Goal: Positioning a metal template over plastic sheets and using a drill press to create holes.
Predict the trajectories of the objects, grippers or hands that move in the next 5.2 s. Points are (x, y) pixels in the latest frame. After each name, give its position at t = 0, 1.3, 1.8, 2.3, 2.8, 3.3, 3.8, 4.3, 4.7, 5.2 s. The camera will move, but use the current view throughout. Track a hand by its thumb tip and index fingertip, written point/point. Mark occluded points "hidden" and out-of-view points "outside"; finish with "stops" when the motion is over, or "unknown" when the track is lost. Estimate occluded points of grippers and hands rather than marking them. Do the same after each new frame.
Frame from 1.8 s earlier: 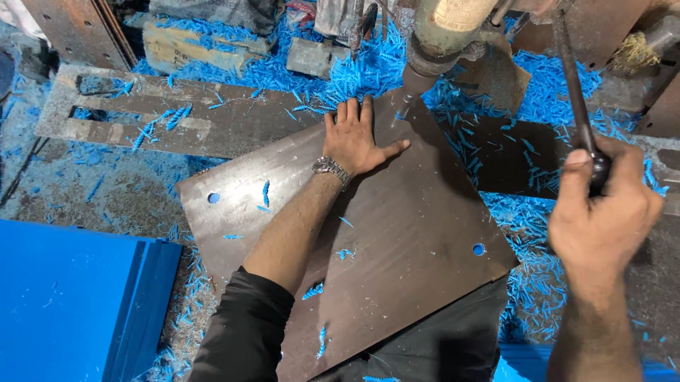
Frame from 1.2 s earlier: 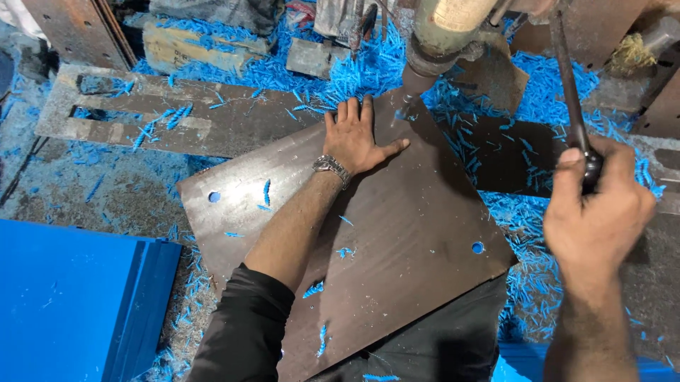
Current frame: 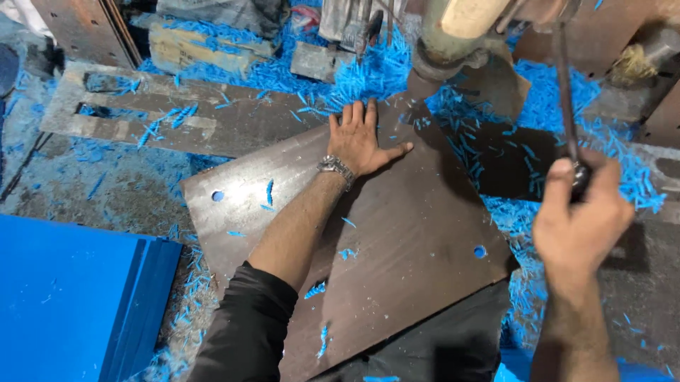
drill press feed handle: (566, 106) (561, 101) (555, 103) (559, 103) (550, 107) (541, 105) (540, 109) (532, 103) (529, 103) (524, 98)
right hand: (557, 160)/(569, 153) (554, 165)/(566, 155) (556, 166)/(558, 163) (546, 169)/(555, 160) (540, 171)/(547, 165) (523, 171)/(530, 176) (514, 170)/(533, 170) (503, 164)/(523, 163) (494, 163)/(520, 162) (493, 153)/(508, 155)

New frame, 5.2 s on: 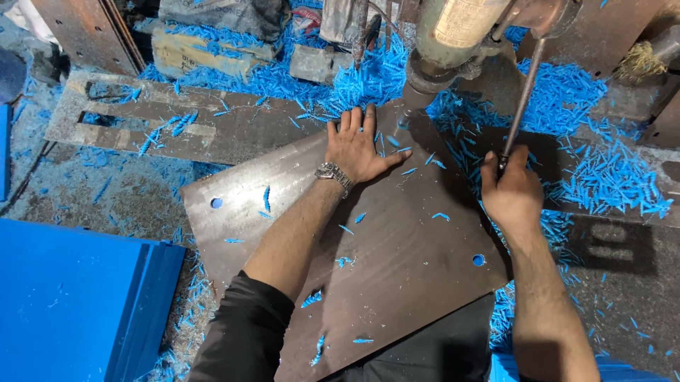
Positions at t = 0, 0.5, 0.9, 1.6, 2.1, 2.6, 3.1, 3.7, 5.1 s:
drill press feed handle: (524, 102) (522, 98) (520, 93) (517, 87) (516, 80) (517, 72) (517, 63) (517, 58) (531, 43)
right hand: (492, 158)/(508, 159) (485, 154)/(504, 155) (485, 142)/(500, 143) (476, 129)/(498, 125) (478, 114)/(501, 112) (478, 102)/(500, 100) (473, 93)/(502, 82) (483, 83)/(510, 64) (486, 66)/(506, 51)

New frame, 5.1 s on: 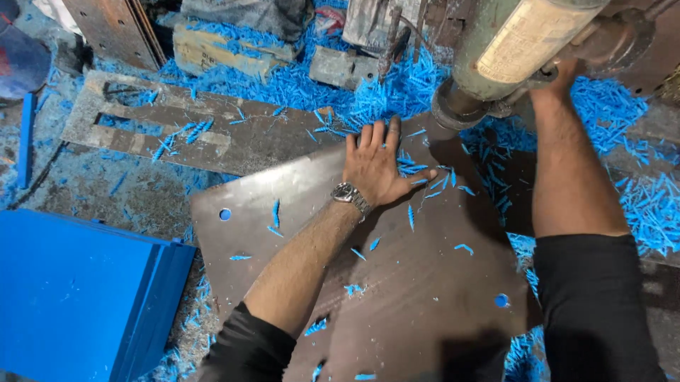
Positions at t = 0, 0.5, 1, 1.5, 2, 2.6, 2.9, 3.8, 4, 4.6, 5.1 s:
brown metal template with plastic sheets: (361, 266) (359, 267) (359, 272) (353, 285) (351, 276) (282, 262) (282, 265) (241, 275) stops
drill press feed handle: (574, 55) (583, 125) (606, 126) (593, 130) stops
left hand: (435, 176)/(392, 117) (434, 176)/(392, 118) (436, 187)/(397, 127) (397, 308)/(377, 238) outside/(287, 367) (154, 290)/(139, 279) (172, 282)/(151, 280) (116, 275)/(116, 260) (120, 272)/(118, 258) (124, 271)/(122, 256) (126, 270)/(123, 257)
right hand: (521, 78)/(545, 62) (534, 193)/(557, 201) outside (501, 298)/(511, 288) (492, 311)/(514, 323) outside (445, 267)/(457, 262) (308, 154)/(320, 125) (394, 162)/(410, 129) (371, 183)/(382, 153) (479, 166)/(499, 149)

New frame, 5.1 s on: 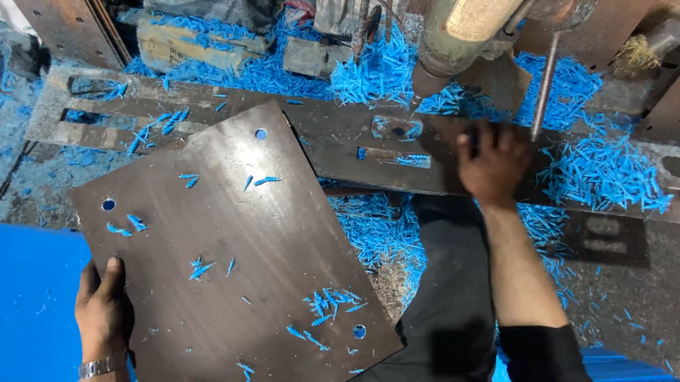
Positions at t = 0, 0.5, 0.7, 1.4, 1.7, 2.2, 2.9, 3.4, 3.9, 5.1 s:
brown metal template with plastic sheets: (234, 262) (233, 264) (235, 263) (236, 264) (236, 263) (234, 265) (234, 258) (285, 280) (334, 247) (322, 244)
left hand: (110, 265)/(105, 254) (109, 267)/(104, 254) (110, 266)/(106, 253) (109, 266)/(105, 254) (109, 264)/(104, 253) (109, 267)/(103, 255) (116, 275)/(108, 259) (178, 270)/(173, 252) (241, 219)/(227, 202) (229, 203)/(210, 192)
right hand: (451, 139)/(467, 121) (418, 144)/(434, 137) (406, 151)/(411, 130) (334, 143)/(345, 111) (406, 121)/(431, 97) (352, 173)/(373, 139) (337, 254)/(348, 245) (401, 355)/(396, 351) (456, 345)/(439, 333) (395, 377)/(394, 358)

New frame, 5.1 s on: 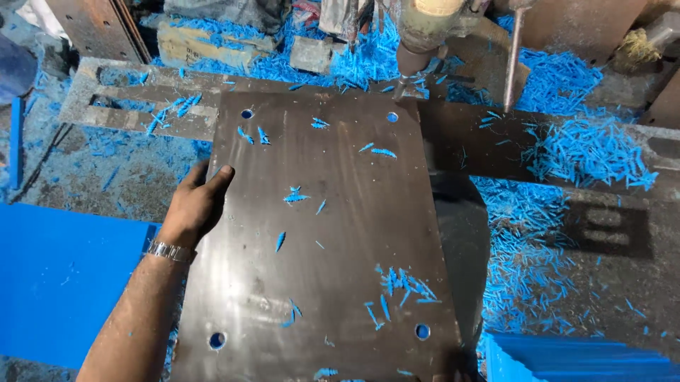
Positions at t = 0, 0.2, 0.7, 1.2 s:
brown metal template with plastic sheets: (320, 218) (317, 215) (321, 224) (336, 207)
left hand: (232, 165)/(217, 160) (233, 167)/(216, 163) (238, 174)/(223, 170) (242, 169)/(235, 160)
right hand: (391, 353)/(391, 336) (400, 378)/(401, 359) unknown

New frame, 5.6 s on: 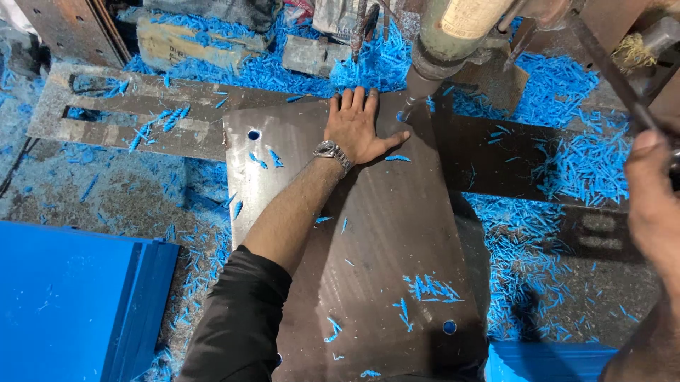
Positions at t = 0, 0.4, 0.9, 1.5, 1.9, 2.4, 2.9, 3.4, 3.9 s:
drill press feed handle: (616, 83) (602, 93) (597, 91) (587, 98) (570, 100) (567, 101) (560, 101) (550, 100) (547, 97)
right hand: (648, 134)/(633, 141) (620, 154)/(618, 142) (607, 157)/(615, 144) (592, 162)/(605, 151) (569, 170)/(586, 165) (564, 171)/(580, 165) (551, 172)/(568, 165) (539, 173)/(555, 168) (529, 171)/(545, 164)

